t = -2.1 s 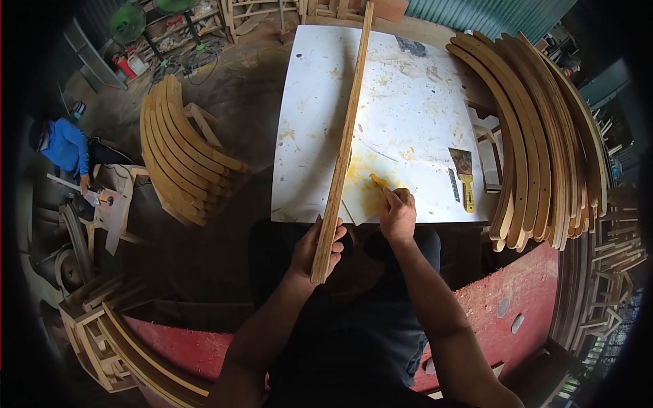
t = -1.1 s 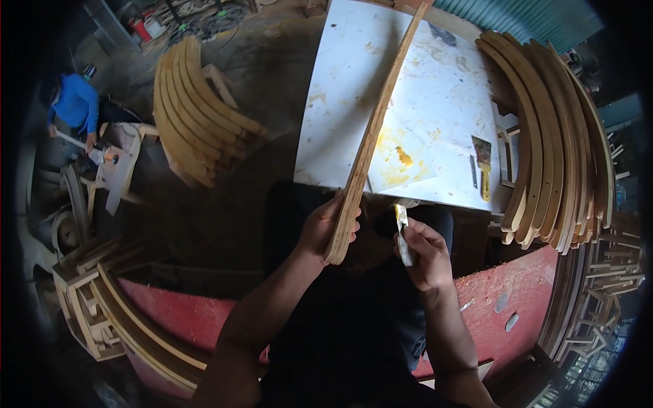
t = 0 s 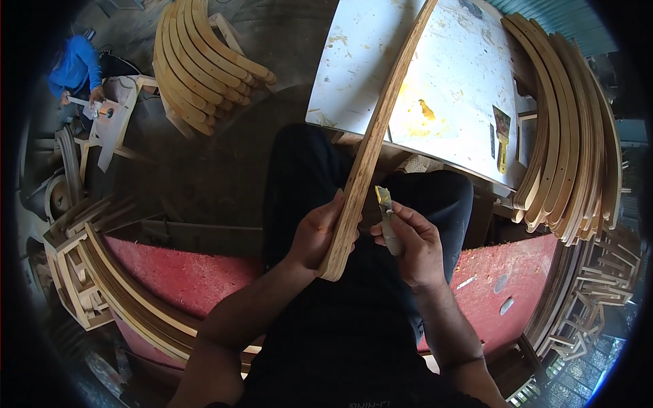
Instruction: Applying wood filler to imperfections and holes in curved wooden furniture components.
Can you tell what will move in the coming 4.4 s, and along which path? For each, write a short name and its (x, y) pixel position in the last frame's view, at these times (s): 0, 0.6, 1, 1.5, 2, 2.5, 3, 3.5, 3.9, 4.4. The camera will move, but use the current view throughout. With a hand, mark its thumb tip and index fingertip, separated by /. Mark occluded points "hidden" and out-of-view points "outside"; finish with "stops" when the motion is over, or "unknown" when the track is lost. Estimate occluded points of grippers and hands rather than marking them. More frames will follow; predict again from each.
curved laminated wooden rail: (373, 139) (371, 144) (372, 147) (373, 147) (372, 146) (373, 147) (373, 147) (376, 145) (362, 156) (346, 161)
small filler knife: (388, 218) (384, 222) (370, 236) (364, 237) (379, 241) (366, 235) (377, 235) (371, 260) (406, 240) (375, 204)
left hand: (334, 188)/(359, 209) (334, 189)/(359, 212) (336, 193)/(363, 202) (336, 195)/(364, 202) (337, 192)/(361, 213) (337, 192)/(363, 211) (336, 193)/(365, 204) (337, 193)/(363, 212) (311, 247)/(331, 266) (309, 206)/(327, 226)
right hand: (396, 217)/(385, 204) (396, 222)/(382, 209) (378, 243)/(367, 227) (376, 254)/(368, 239) (397, 253)/(388, 240) (379, 247)/(368, 232) (384, 246)/(377, 235) (375, 262)/(370, 254) (407, 245)/(400, 235) (383, 210)/(376, 200)

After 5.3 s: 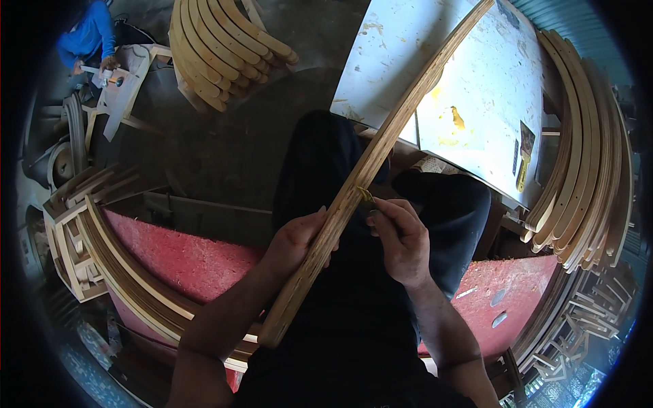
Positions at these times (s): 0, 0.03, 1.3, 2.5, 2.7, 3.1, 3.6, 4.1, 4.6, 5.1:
curved laminated wooden rail: (365, 169) (365, 169) (366, 167) (367, 166) (369, 162) (379, 143) (381, 138) (379, 138) (367, 155) (366, 157)
small filler knife: (371, 205) (371, 205) (366, 209) (373, 177) (349, 211) (462, 150) (463, 135) (454, 139) (415, 184) (407, 159)
left hand: (322, 207)/(339, 230) (322, 207)/(339, 230) (322, 207)/(338, 231) (322, 207)/(339, 227) (321, 204)/(338, 226) (318, 206)/(334, 225) (315, 204)/(333, 222) (315, 203)/(332, 221) (296, 230)/(315, 235) (292, 236)/(312, 237)
right hand: (379, 217)/(374, 202) (380, 217)/(374, 202) (382, 225)/(372, 209) (382, 194)/(376, 182) (365, 219)/(355, 209) (463, 157)/(463, 149) (466, 144)/(466, 135) (458, 147)/(457, 137) (421, 181)/(413, 171) (412, 159)/(407, 144)

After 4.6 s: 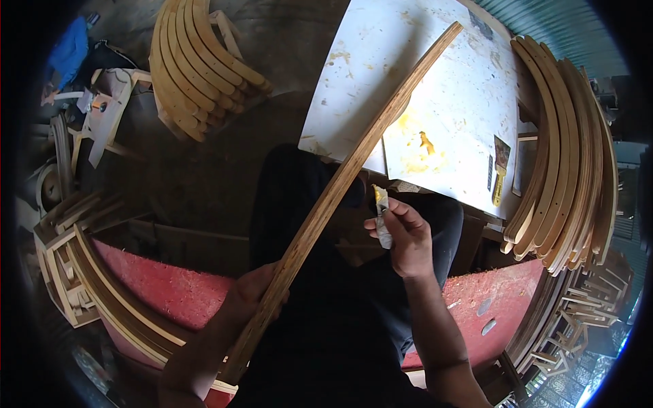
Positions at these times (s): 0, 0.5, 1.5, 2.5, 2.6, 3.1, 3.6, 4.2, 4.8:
curved laminated wooden rail: (335, 190) (334, 191) (325, 204) (310, 193) (317, 186) (395, 236) (405, 247) (422, 223) (444, 212)
small filler knife: (383, 215) (374, 191) (357, 195) (364, 230) (388, 235) (465, 277) (457, 269) (476, 269) (538, 246)
left hand: (271, 265)/(290, 268) (267, 271)/(287, 270) (259, 284)/(278, 282) (333, 137)/(335, 163) (332, 136)/(341, 168) (389, 207)/(394, 235) (400, 222)/(407, 240) (394, 220)/(402, 244) (370, 253)/(384, 258)
right hand: (387, 212)/(380, 202) (379, 191)/(373, 176) (354, 190)/(355, 195) (358, 230)/(364, 234) (384, 238)/(390, 241) (466, 292)/(467, 268) (451, 285)/(461, 261) (476, 285)/(478, 260) (536, 264)/(540, 236)

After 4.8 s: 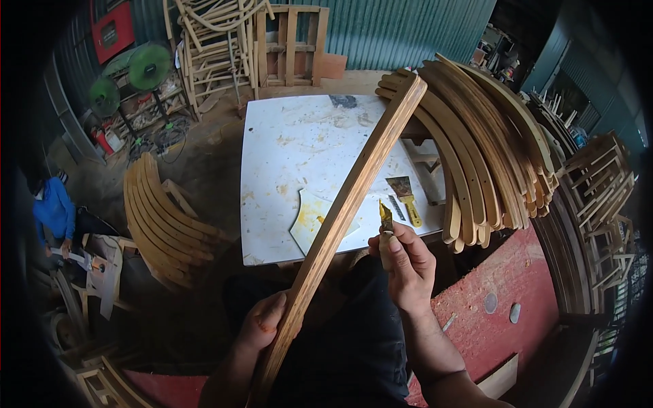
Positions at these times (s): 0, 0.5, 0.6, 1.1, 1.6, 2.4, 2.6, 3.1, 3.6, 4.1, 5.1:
curved laminated wooden rail: (320, 255) (333, 252) (337, 256) (343, 259) (342, 261) (344, 252) (342, 252) (337, 253) (345, 254) stops
small filler knife: (386, 231) (429, 181) (430, 175) (435, 176) (438, 179) (425, 177) (422, 176) (407, 186) (428, 174) (414, 209) (438, 188)
left hand: (280, 295)/(302, 300) (278, 310)/(301, 306) (281, 312)/(302, 305) (287, 318)/(299, 299) (291, 321)/(302, 303) (286, 325)/(294, 303) (285, 324)/(294, 302) (283, 321)/(293, 301) (285, 323)/(297, 304) (281, 321)/(293, 303) (280, 321)/(292, 302)
right hand: (393, 242)/(386, 223) (430, 197)/(431, 175) (431, 191)/(432, 170) (431, 196)/(436, 173) (432, 200)/(442, 177) (423, 202)/(431, 178) (421, 203)/(426, 180) (414, 207)/(413, 187) (430, 196)/(432, 176) (427, 219)/(420, 206) (442, 201)/(443, 182)

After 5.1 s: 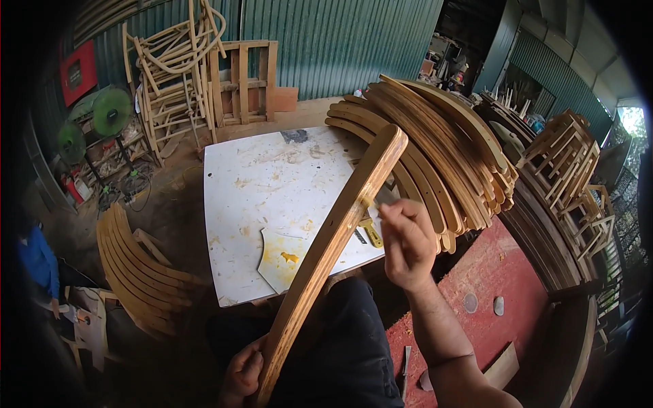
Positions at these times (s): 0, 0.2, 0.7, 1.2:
curved laminated wooden rail: (307, 282) (310, 284) (301, 283) (278, 292)
small filler knife: (374, 214) (370, 209) (348, 260) (444, 199)
left hand: (260, 354)/(268, 336) (261, 357)/(269, 337) (253, 356)/(260, 339) (229, 363)/(239, 359)
right hand: (382, 224)/(377, 209) (382, 220)/(375, 205) (358, 266)/(348, 256) (448, 212)/(449, 182)

